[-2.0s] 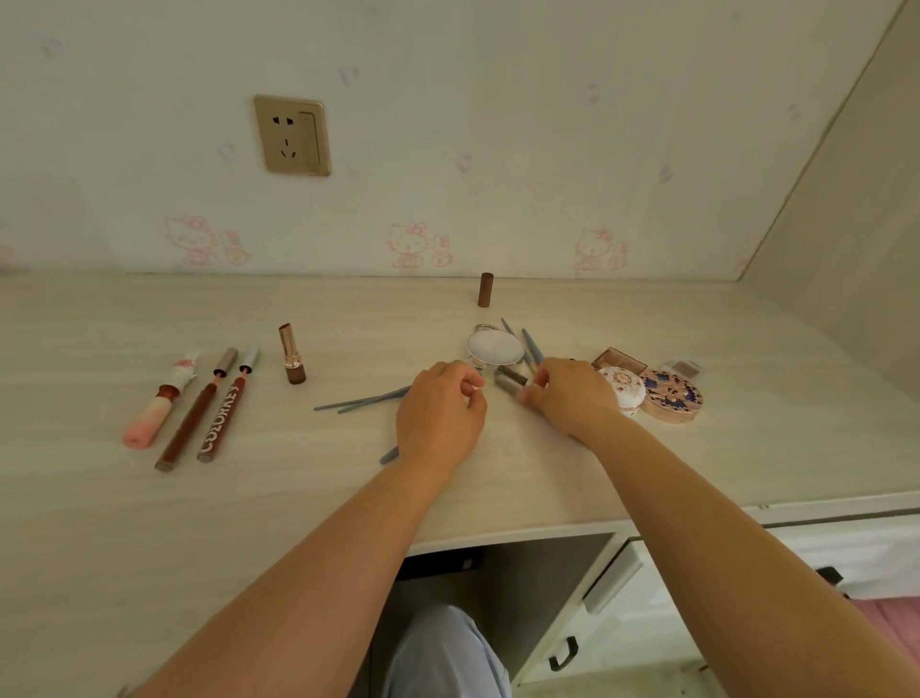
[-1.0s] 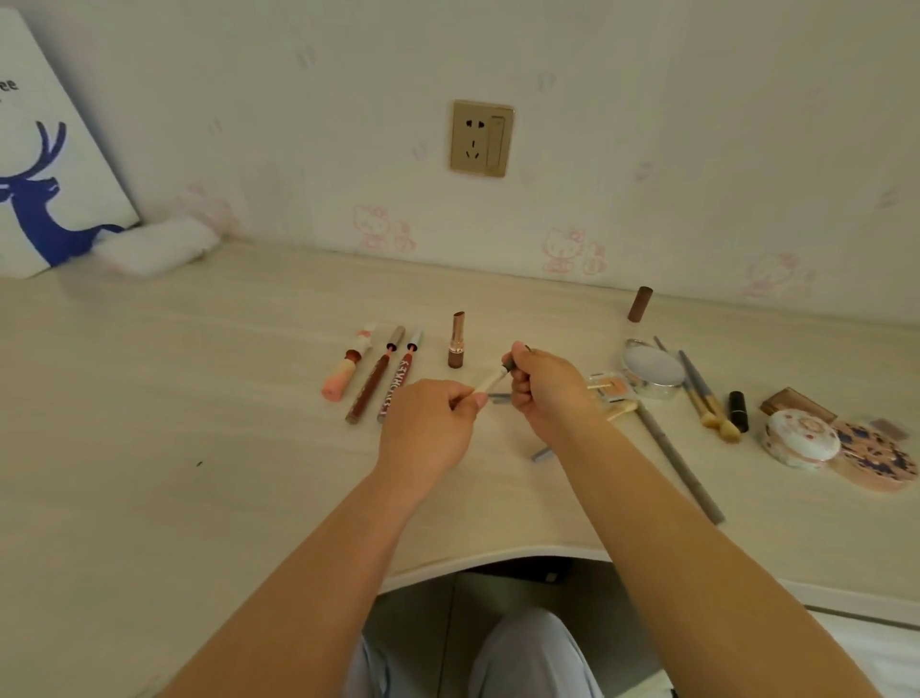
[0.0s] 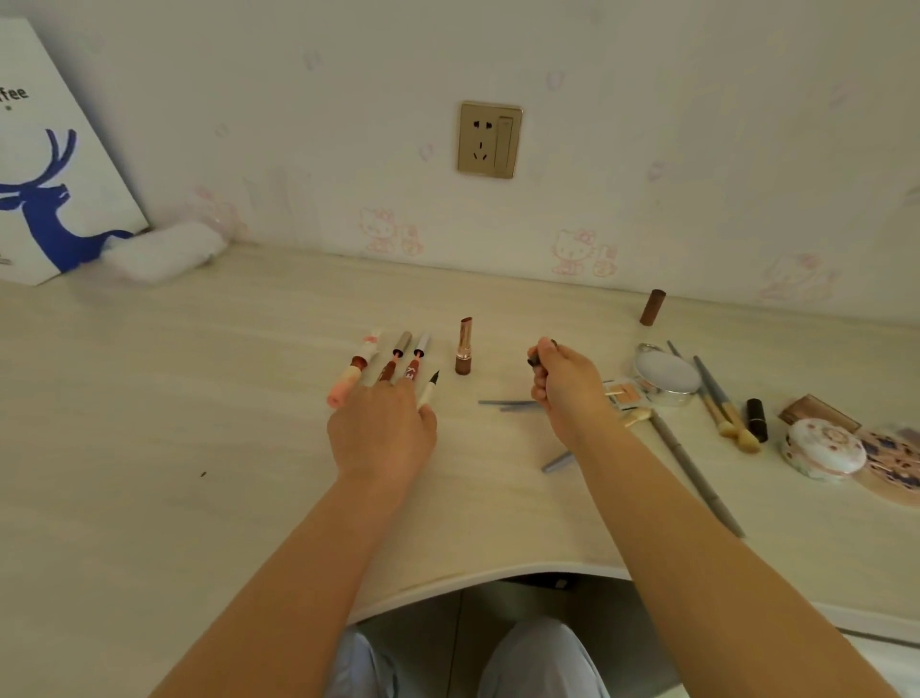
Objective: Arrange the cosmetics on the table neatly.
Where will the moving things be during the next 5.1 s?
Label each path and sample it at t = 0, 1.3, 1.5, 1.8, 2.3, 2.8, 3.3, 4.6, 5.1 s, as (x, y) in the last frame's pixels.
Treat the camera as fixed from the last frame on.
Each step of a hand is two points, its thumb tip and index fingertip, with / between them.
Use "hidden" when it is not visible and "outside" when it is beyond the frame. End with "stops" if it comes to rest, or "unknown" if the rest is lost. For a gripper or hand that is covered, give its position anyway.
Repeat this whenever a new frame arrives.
white eyeliner pen: (425, 396) (436, 368) stops
slim dark eyeliner cap: (535, 360) (637, 317) stops
gray eyebrow pencil: (697, 476) (697, 476) (697, 476) (697, 476) (697, 476) (707, 485) (594, 413) (433, 396) (444, 373)
gray pencil cap: (660, 425) (660, 425) (660, 425) (660, 425) (660, 425) (660, 423) (620, 373) (561, 358) (617, 321)
left hand: (420, 395)/(408, 392) (434, 370)/(411, 371) (434, 369)/(410, 372) (436, 369)/(413, 371) (460, 353)/(444, 344) (593, 407)/(588, 402) (591, 417)/(582, 442) (416, 400)/(407, 400) (436, 380)/(413, 375)
right hand: (540, 340)/(525, 359) (635, 322)/(646, 326) (631, 323)/(646, 326) (629, 324)/(647, 327) (660, 304)/(654, 311) (654, 417)/(668, 434) (601, 377)/(599, 396) (566, 335)/(560, 357) (626, 312)/(615, 312)

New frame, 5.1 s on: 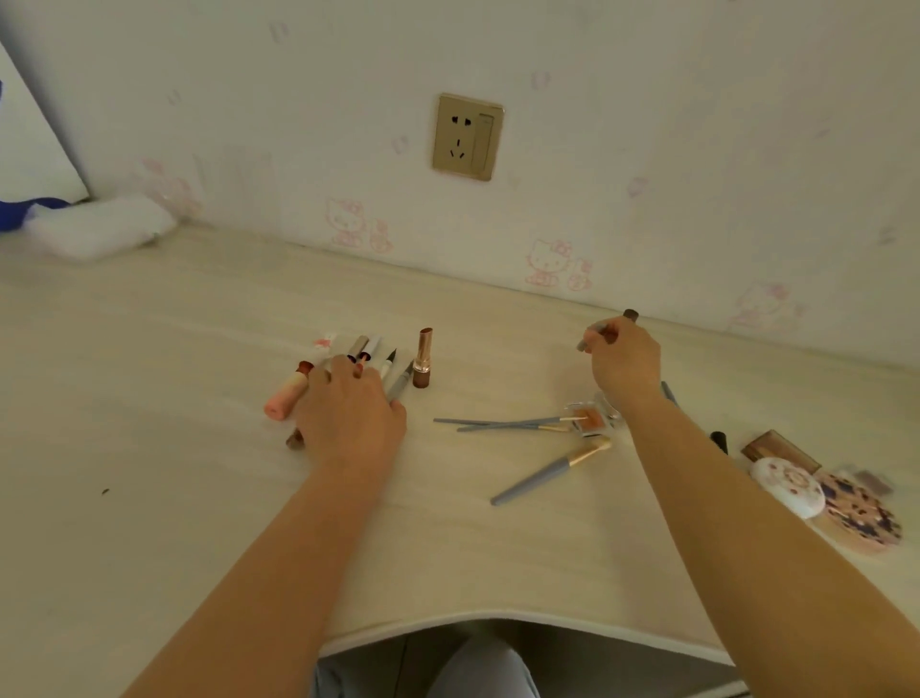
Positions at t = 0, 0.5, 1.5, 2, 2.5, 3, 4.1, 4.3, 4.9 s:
gray pencil cap: (586, 341) (611, 349) (608, 341) stops
black lipstick: (720, 446) (720, 446) (720, 446) (720, 446) (720, 446) hidden (552, 413) (490, 417) (421, 401)
black lipstick cap: (717, 438) (717, 438) (717, 438) (717, 438) (717, 438) hidden (581, 391) (515, 394) (527, 375)
left hand: (390, 393)/(366, 384) (400, 384)/(379, 380) (415, 381)/(375, 370) (512, 404)/(510, 400) (580, 413)/(585, 404) (588, 416)/(591, 410) (571, 417)/(557, 403) (508, 417)/(496, 410) (433, 400)/(418, 392)
right hand: (596, 332)/(586, 330) (617, 345)/(604, 344) (604, 344)/(612, 343) (654, 374)/(643, 369) (643, 433)/(634, 429) (703, 431)/(698, 419) (569, 394)/(568, 395) (509, 385)/(510, 398) (524, 364)/(526, 363)

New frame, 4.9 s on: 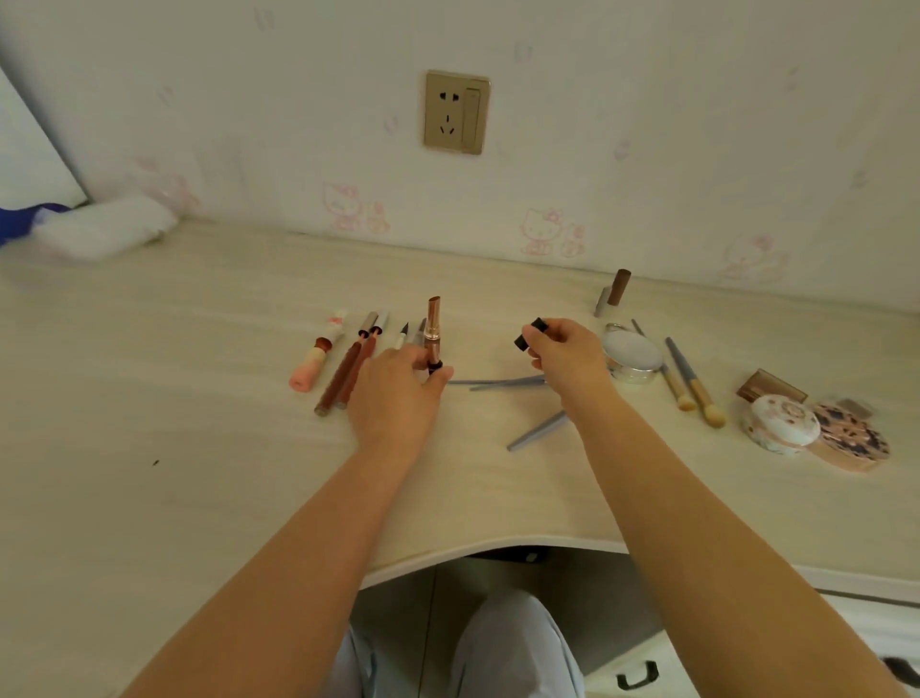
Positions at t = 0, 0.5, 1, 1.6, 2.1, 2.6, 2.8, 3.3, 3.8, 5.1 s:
black lipstick cap: (530, 334) (547, 319) (623, 294) (625, 302) stops
round silver compact with key ring: (632, 354) (632, 354) (632, 354) (632, 354) (632, 354) (628, 349) (638, 360) (622, 366) (582, 331) (529, 167)
left hand: (445, 362)/(431, 357) (441, 357)/(427, 352) (442, 358)/(429, 348) (442, 355)/(429, 350) (450, 358)/(422, 344) (461, 365)/(454, 342) (493, 374)/(495, 353) (612, 407)/(610, 325) (610, 364)/(579, 282) (548, 171)/(532, 120)
right hand: (527, 323)/(529, 323) (542, 316)/(547, 309) (617, 297)/(621, 289) (619, 312)/(618, 300) (618, 315)/(638, 302) (600, 357)/(642, 325) (606, 366)/(657, 328) (588, 373)/(669, 290) (571, 325)/(608, 269) (549, 150)/(489, 163)

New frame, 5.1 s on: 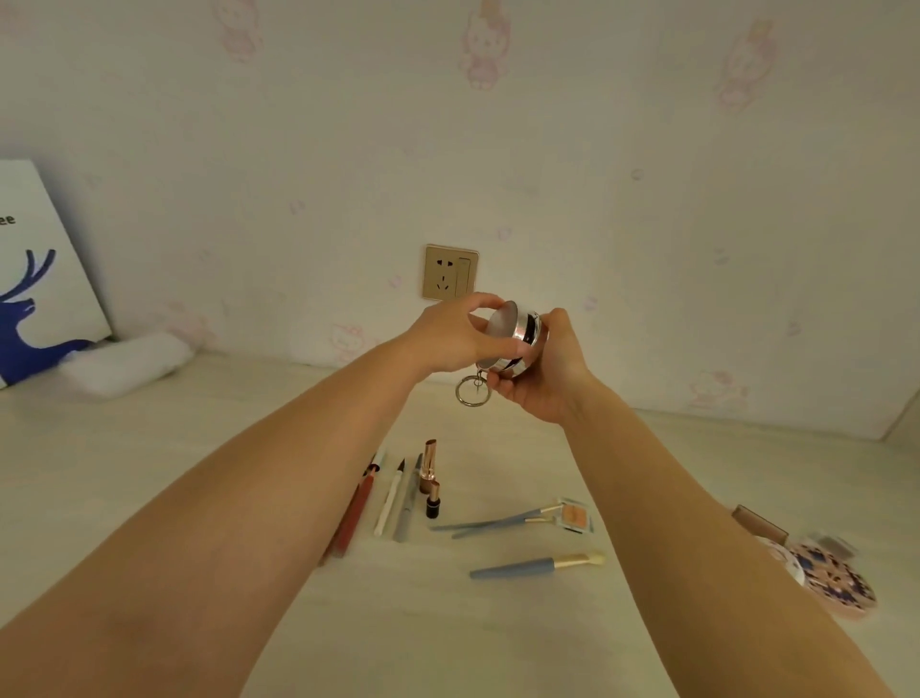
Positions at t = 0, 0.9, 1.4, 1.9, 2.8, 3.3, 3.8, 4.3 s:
round silver compact with key ring: (512, 338) (424, 342) (424, 379) (437, 395) stops
left hand: (527, 347)/(512, 301) (417, 330)/(405, 294) (413, 378)/(407, 341) (425, 391)/(418, 355) (423, 384)/(414, 356) (485, 428)/(493, 407) (675, 561)/(683, 528) (754, 586)/(796, 539)
right hand: (527, 324)/(478, 330) (446, 340)/(433, 348) (441, 385)/(437, 385) (459, 398)/(452, 398) (469, 398)/(465, 398) (524, 464)/(509, 461) (735, 562)/(716, 555) (814, 614)/(794, 588)

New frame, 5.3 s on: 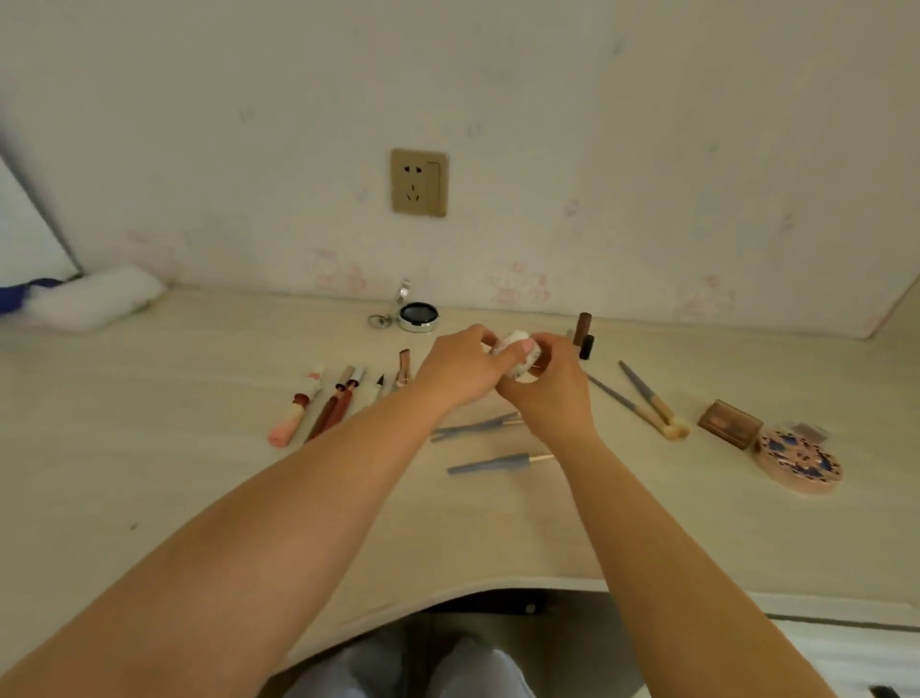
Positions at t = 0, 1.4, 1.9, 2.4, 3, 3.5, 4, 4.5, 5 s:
round white ornate compact: (519, 357) (484, 315) (491, 318) (481, 323) (473, 316) (465, 307) stops
round pink compact with blue pattern: (798, 459) (798, 459) (798, 459) (798, 459) (798, 459) (798, 459) (798, 459) (776, 450) (787, 458)
left hand: (536, 339)/(506, 342) (494, 279)/(460, 308) (459, 300)/(464, 303) (450, 301)/(458, 305) (436, 300)/(450, 300) (436, 283)/(446, 276) (580, 351)/(599, 347) (758, 461)/(761, 414) (817, 484)/(813, 424)
right hand: (497, 372)/(530, 334) (463, 330)/(485, 304) (479, 326)/(496, 316) (468, 328)/(495, 314) (453, 321)/(473, 316) (474, 324)/(504, 306) (604, 369)/(595, 357) (815, 470)/(809, 440) (848, 491)/(842, 454)

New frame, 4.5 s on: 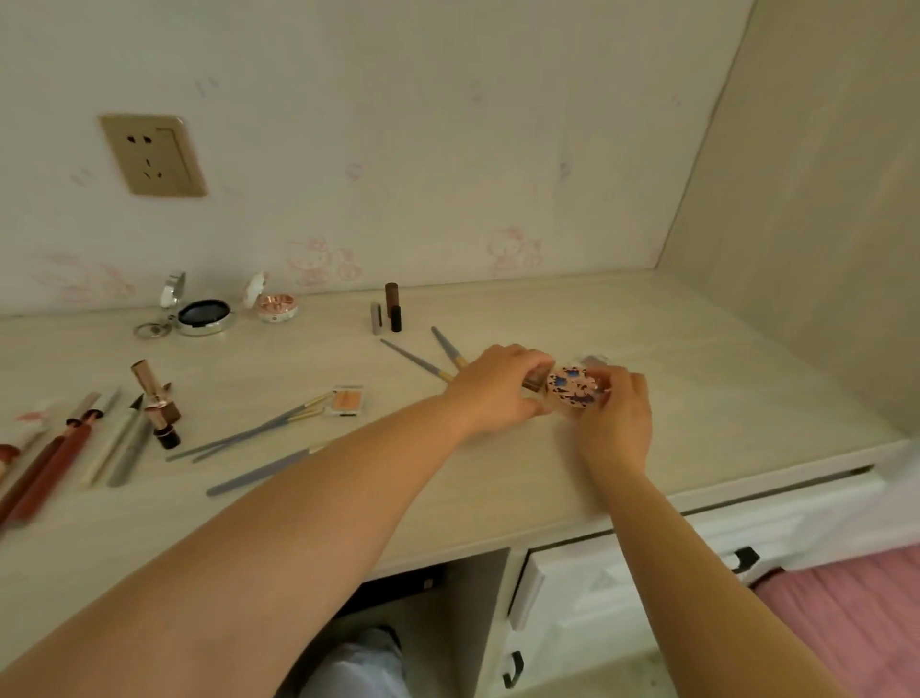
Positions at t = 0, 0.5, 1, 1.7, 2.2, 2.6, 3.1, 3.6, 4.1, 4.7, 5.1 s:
round pink compact with blue pattern: (574, 387) (588, 392) (554, 327) (306, 337) (266, 329) (277, 323) (279, 317) (322, 317) (335, 323) (342, 334) (341, 334)
left hand: (546, 403)/(548, 357) (601, 412)/(599, 357) (574, 316)/(550, 304) (275, 377)/(276, 279) (258, 348)/(251, 280) (265, 364)/(263, 282) (272, 346)/(258, 277) (294, 312)/(276, 270) (324, 319)/(305, 289) (333, 329)/(318, 306) (320, 356)/(314, 334)
right hand: (595, 401)/(591, 373) (625, 413)/(620, 380) (549, 366)/(575, 313) (294, 299)/(259, 327) (251, 309)/(210, 340) (249, 299)/(217, 329) (276, 304)/(230, 326) (339, 312)/(293, 325) (339, 328)/(342, 327) (347, 336)/(350, 352) (352, 359)/(341, 346)

